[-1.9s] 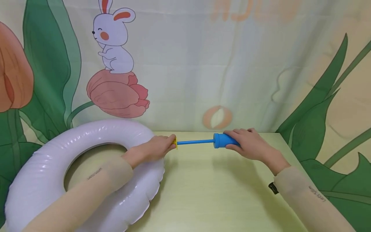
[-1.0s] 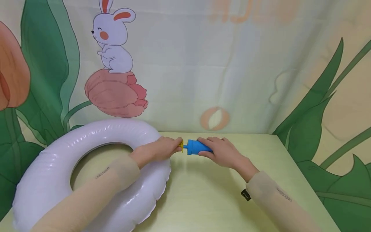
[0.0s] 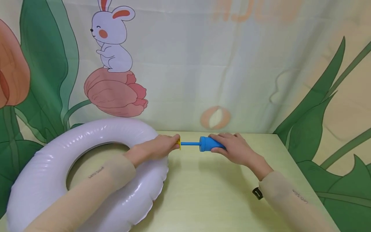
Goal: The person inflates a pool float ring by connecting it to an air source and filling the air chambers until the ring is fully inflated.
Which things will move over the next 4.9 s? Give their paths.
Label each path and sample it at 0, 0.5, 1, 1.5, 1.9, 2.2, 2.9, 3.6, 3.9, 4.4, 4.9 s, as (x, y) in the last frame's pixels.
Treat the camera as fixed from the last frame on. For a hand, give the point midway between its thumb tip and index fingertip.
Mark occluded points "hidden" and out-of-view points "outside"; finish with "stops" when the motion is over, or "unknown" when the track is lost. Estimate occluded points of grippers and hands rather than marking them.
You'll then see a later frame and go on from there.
inflatable pool ring: (90, 175) (94, 175) (83, 175) (85, 174) (96, 172) (97, 174) (84, 174) (93, 171) (94, 173) (82, 174) (90, 172)
blue and yellow hand pump: (206, 144) (195, 146) (212, 142) (210, 142) (196, 142) (196, 142) (219, 141) (194, 142) (197, 145) (219, 145) (205, 142)
right hand: (204, 141) (193, 142) (211, 139) (208, 140) (194, 139) (195, 138) (218, 138) (193, 139) (196, 140) (217, 141) (203, 139)

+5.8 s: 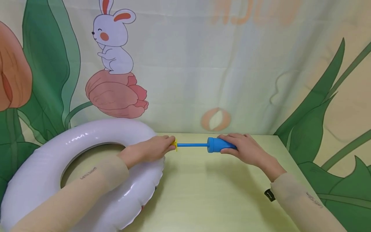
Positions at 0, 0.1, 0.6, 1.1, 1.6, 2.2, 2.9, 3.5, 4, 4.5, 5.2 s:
inflatable pool ring: (85, 175) (84, 175) (89, 174) (94, 174) (83, 175) (86, 175) (93, 173) (87, 176) (99, 173) (91, 174) (92, 174)
blue and yellow hand pump: (213, 145) (216, 145) (211, 142) (195, 146) (215, 144) (211, 144) (204, 144) (221, 143) (198, 144) (212, 144) (211, 143)
left hand: (171, 145) (170, 145) (175, 144) (178, 145) (169, 144) (173, 144) (178, 143) (173, 144) (183, 144) (176, 144) (177, 143)
right hand: (212, 142) (215, 142) (209, 141) (194, 142) (214, 140) (209, 141) (203, 141) (218, 140) (197, 141) (211, 142) (209, 140)

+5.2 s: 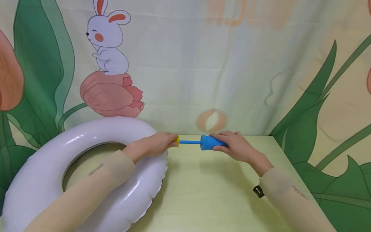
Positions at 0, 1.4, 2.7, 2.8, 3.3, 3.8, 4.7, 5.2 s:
inflatable pool ring: (88, 175) (86, 176) (84, 177) (87, 176) (92, 175) (81, 176) (97, 177) (100, 177)
blue and yellow hand pump: (207, 142) (212, 143) (216, 144) (211, 144) (195, 144) (214, 142) (197, 145) (201, 150)
left hand: (173, 143) (172, 143) (171, 144) (174, 144) (177, 144) (168, 143) (183, 146) (170, 148)
right hand: (205, 140) (210, 140) (214, 140) (210, 140) (194, 141) (212, 139) (196, 142) (197, 145)

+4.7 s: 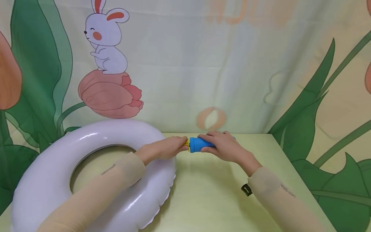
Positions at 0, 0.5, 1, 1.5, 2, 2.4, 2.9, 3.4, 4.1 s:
blue and yellow hand pump: (197, 144) (201, 149) (200, 156) (200, 159) (205, 155) (205, 151) (204, 154) (216, 152) (221, 151)
left hand: (183, 146) (170, 147) (164, 149) (162, 149) (162, 149) (161, 149) stops
right hand: (196, 141) (196, 145) (191, 152) (185, 153) (186, 151) (187, 148) (187, 150) (199, 147) (204, 146)

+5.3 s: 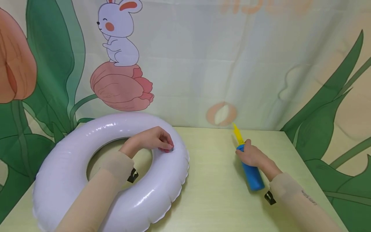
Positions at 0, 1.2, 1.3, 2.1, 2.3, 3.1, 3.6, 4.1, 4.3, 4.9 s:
inflatable pool ring: (113, 171) (114, 169) (113, 169) (114, 170) (114, 170) (114, 170) (115, 169) (124, 169) (131, 169) (152, 169)
left hand: (169, 145) (169, 143) (169, 143) (164, 142) (152, 145) (80, 138) unknown
right hand: (232, 143) (234, 147) (234, 147) (233, 145) (232, 140) (195, 149) (182, 148) (187, 148) (193, 150) (207, 149)

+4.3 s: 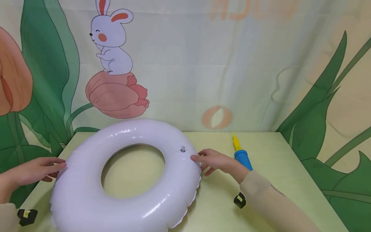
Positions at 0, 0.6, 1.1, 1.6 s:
inflatable pool ring: (128, 175) (148, 174) (151, 171) (151, 163)
left hand: (76, 159) (91, 156) (95, 154) (93, 146)
right hand: (189, 153) (203, 152) (205, 148) (206, 140)

